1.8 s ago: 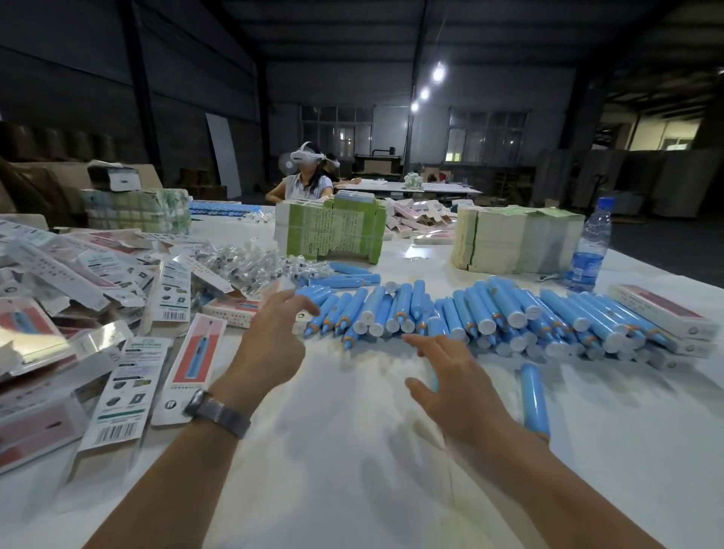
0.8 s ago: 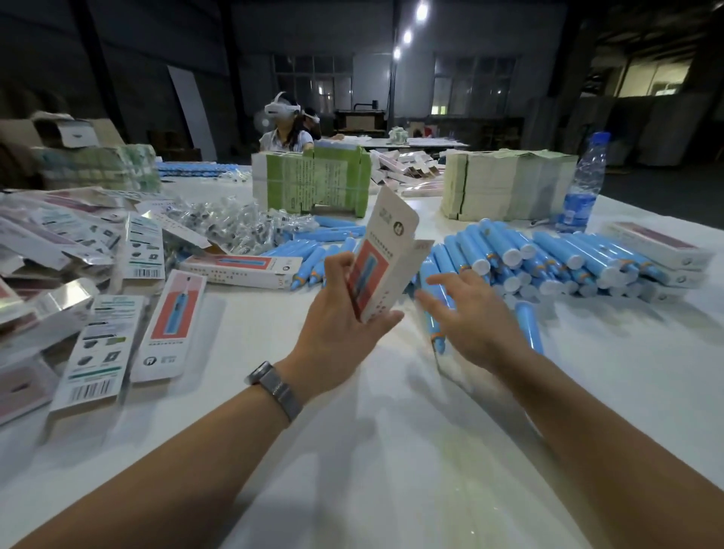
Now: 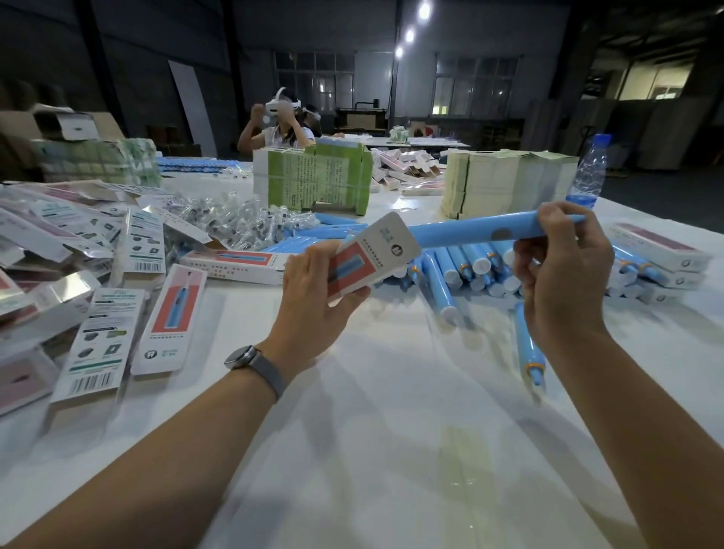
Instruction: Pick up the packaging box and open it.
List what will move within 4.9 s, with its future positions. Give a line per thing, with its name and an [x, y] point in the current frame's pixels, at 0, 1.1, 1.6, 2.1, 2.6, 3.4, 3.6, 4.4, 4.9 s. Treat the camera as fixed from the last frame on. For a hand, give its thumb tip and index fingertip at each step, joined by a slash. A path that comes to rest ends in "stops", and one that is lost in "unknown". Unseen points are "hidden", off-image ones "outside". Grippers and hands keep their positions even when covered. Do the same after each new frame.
white and pink toothbrush box: [356, 266] [230, 222] [202, 222] [219, 234] [287, 246] [359, 270] [361, 270] [362, 264] [364, 264]
left hand: [365, 288]/[347, 254] [255, 234]/[208, 223] [229, 225]/[177, 214] [248, 234]/[193, 218] [306, 257]/[271, 234] [372, 295]/[344, 261] [370, 296]/[342, 259] [374, 293]/[362, 240] [378, 299]/[367, 248]
right hand: [542, 209]/[541, 215] [287, 240]/[279, 229] [235, 248]/[241, 246] [251, 196]/[246, 184] [326, 209]/[310, 199] [404, 246]/[398, 224] [394, 255]/[402, 212] [404, 250]/[387, 240] [404, 246]/[382, 225]

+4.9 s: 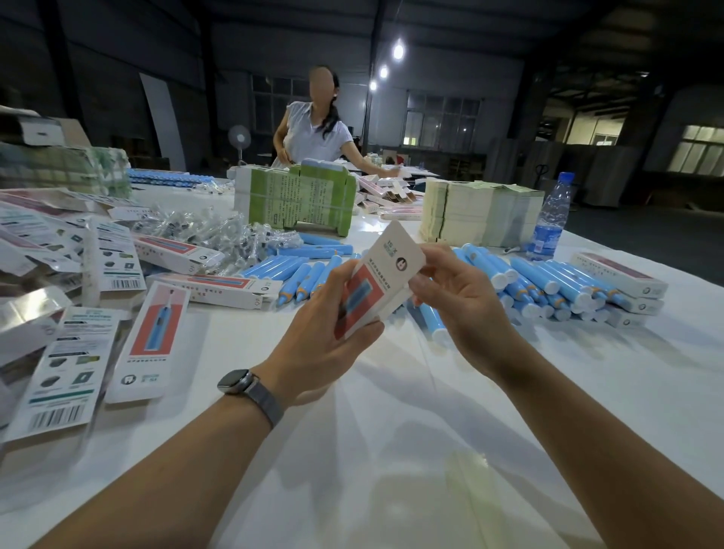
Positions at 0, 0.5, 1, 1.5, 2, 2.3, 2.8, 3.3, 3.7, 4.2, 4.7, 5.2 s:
white and pink toothbrush box: [369, 286] [371, 293] [362, 291] [365, 295] [362, 295] [363, 293] [367, 297] [359, 300] [359, 303] [356, 302] [357, 297] [369, 308]
left hand: [379, 321]/[370, 270] [379, 322]/[366, 267] [365, 320]/[356, 266] [382, 326]/[371, 253] [376, 309]/[384, 252] [373, 307]/[377, 258] [379, 317]/[367, 257] [375, 320]/[363, 260] [376, 324]/[360, 261] [373, 323]/[359, 263] [364, 309]/[358, 269] [362, 322]/[373, 265]
right hand: [411, 269]/[392, 248] [417, 272]/[419, 253] [393, 284]/[411, 224] [399, 286]/[409, 235] [391, 287]/[402, 236] [393, 279]/[398, 238] [403, 271]/[392, 245] [394, 283]/[389, 258] [391, 285]/[391, 264] [389, 285]/[389, 260] [367, 298]/[374, 263] [370, 305]/[381, 289]

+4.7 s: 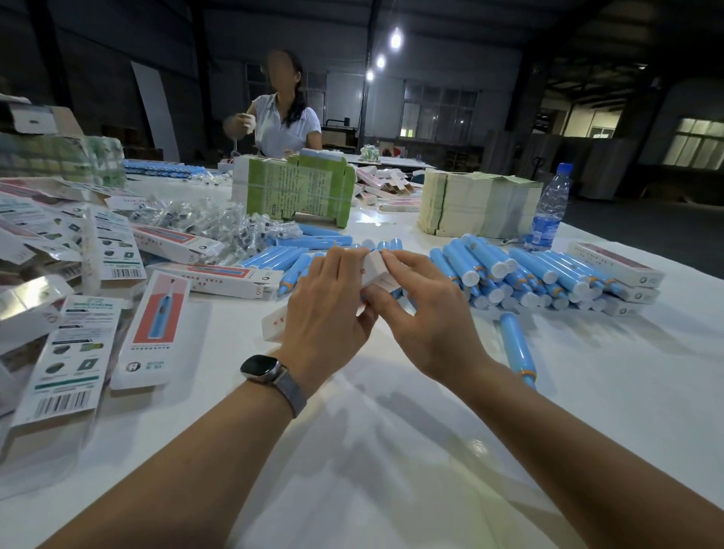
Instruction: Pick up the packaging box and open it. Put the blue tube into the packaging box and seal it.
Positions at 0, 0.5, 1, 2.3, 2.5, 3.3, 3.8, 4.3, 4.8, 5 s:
white and pink toothbrush box: [364, 283] [377, 294] [381, 308] outside hidden hidden hidden hidden hidden hidden
white and pink toothbrush box: [153, 329] [153, 329] [153, 329] [153, 329] [163, 321] [278, 303] [272, 260] [231, 243] [241, 249] [222, 243]
blue tube: hidden hidden hidden hidden hidden hidden hidden hidden [332, 175] [308, 177]
left hand: [368, 298]/[362, 257] [365, 311]/[377, 253] [385, 330]/[399, 271] [262, 303]/[250, 272] [223, 326]/[226, 300] [267, 259]/[291, 261] [293, 286]/[276, 260] [240, 282]/[202, 248] [280, 279]/[226, 250] [267, 268]/[211, 243]
right hand: [371, 286]/[378, 252] [375, 293]/[385, 277] [373, 311]/[372, 299] [407, 332]/[403, 304] [293, 334]/[289, 313] [264, 325]/[273, 274] [332, 239]/[322, 243] [345, 245]/[348, 253] [296, 191]/[310, 164] [258, 212]/[265, 198]

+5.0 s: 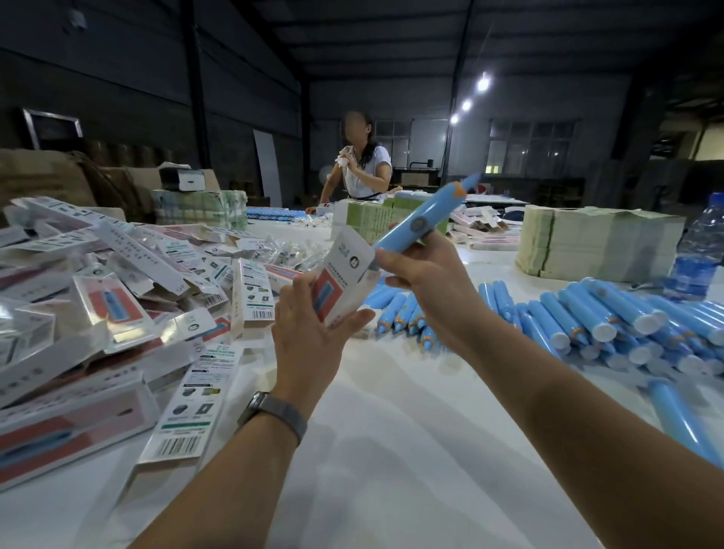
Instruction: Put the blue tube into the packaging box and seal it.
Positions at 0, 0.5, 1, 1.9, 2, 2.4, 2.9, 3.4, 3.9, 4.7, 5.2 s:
white and pink toothbrush box: [338, 283] [336, 278] [262, 281] [273, 291] [287, 288] [369, 310] [387, 315] [414, 356] [421, 357] [430, 365] [420, 367]
brush head in clear wrapper: hidden hidden hidden [337, 247] [341, 240] [391, 283] hidden hidden hidden hidden hidden
left hand: [375, 308]/[324, 282] [375, 306]/[328, 280] [309, 279]/[260, 277] [312, 294]/[274, 285] [323, 298]/[291, 282] [400, 326]/[374, 292] [403, 335]/[404, 278] [417, 299]/[390, 261] [419, 303]/[389, 259] [451, 340]/[405, 251] [441, 330]/[398, 275]
right hand: [372, 253]/[379, 240] [370, 228]/[359, 198] [354, 288]/[348, 272] [348, 236]/[342, 234] [357, 224]/[358, 216] [375, 292]/[384, 281] [397, 290]/[404, 231] [413, 293]/[412, 262] [421, 278]/[408, 253] [411, 266]/[412, 268] [413, 278]/[419, 276]

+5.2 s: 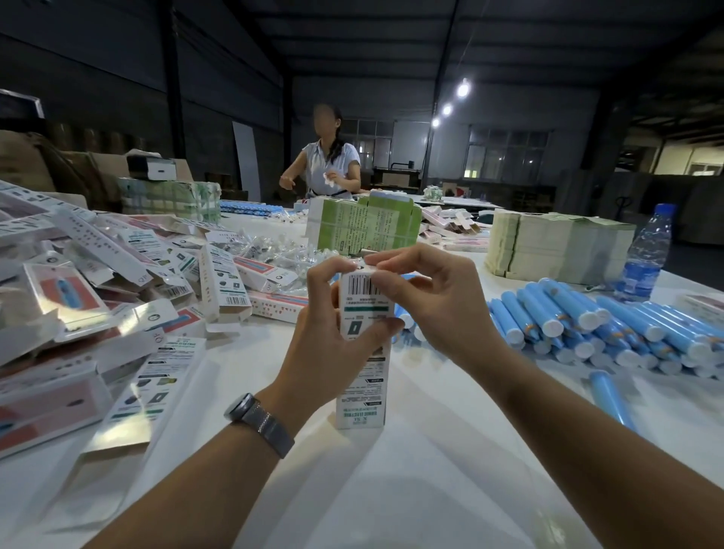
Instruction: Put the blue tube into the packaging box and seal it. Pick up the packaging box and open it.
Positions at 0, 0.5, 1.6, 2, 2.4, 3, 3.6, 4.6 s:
white and pink toothbrush box: [364, 351] [370, 345] outside hidden hidden hidden hidden hidden
white and pink toothbrush box: [147, 393] [147, 393] [147, 393] [147, 393] [144, 394] [213, 342] [339, 288] [331, 284]
left hand: [399, 322]/[359, 268] [343, 285]/[366, 251] [343, 310]/[357, 304] [305, 327]/[314, 307] [233, 348]/[243, 316] [268, 334]/[282, 308] [291, 278]/[303, 290] [332, 300]/[315, 291]
right hand: [374, 272]/[379, 270] [349, 314]/[377, 240] [715, 356]/[704, 342] [332, 315]/[327, 302] [324, 348]/[311, 332] [329, 338]/[316, 321] [341, 295]/[343, 288] [411, 287]/[410, 289]

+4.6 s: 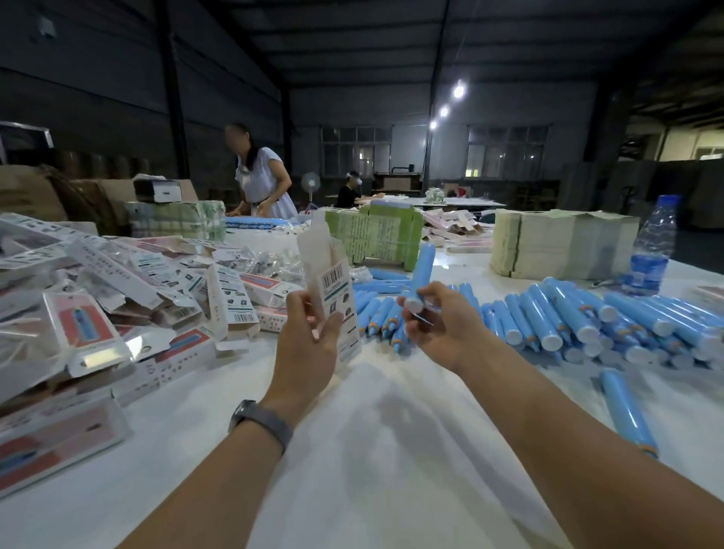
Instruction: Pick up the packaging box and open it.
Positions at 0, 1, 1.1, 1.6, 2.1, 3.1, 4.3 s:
white and pink toothbrush box: [334, 300] [349, 299] [352, 298] [253, 286] [251, 291] [251, 287] [360, 296]
blue tube: [421, 275] [380, 244] [370, 257] [308, 279] [261, 296] hidden hidden
left hand: [336, 313]/[320, 305] [352, 326]/[344, 290] [355, 326]/[346, 291] [265, 308]/[244, 296] [262, 313]/[244, 299] [265, 315]/[251, 295] [364, 313]/[353, 281]
right hand: [414, 296]/[412, 298] [349, 248]/[371, 246] [349, 253]/[385, 209] [352, 284]/[346, 281] [292, 306]/[304, 306] [315, 288]/[312, 289] [382, 275]/[376, 256]

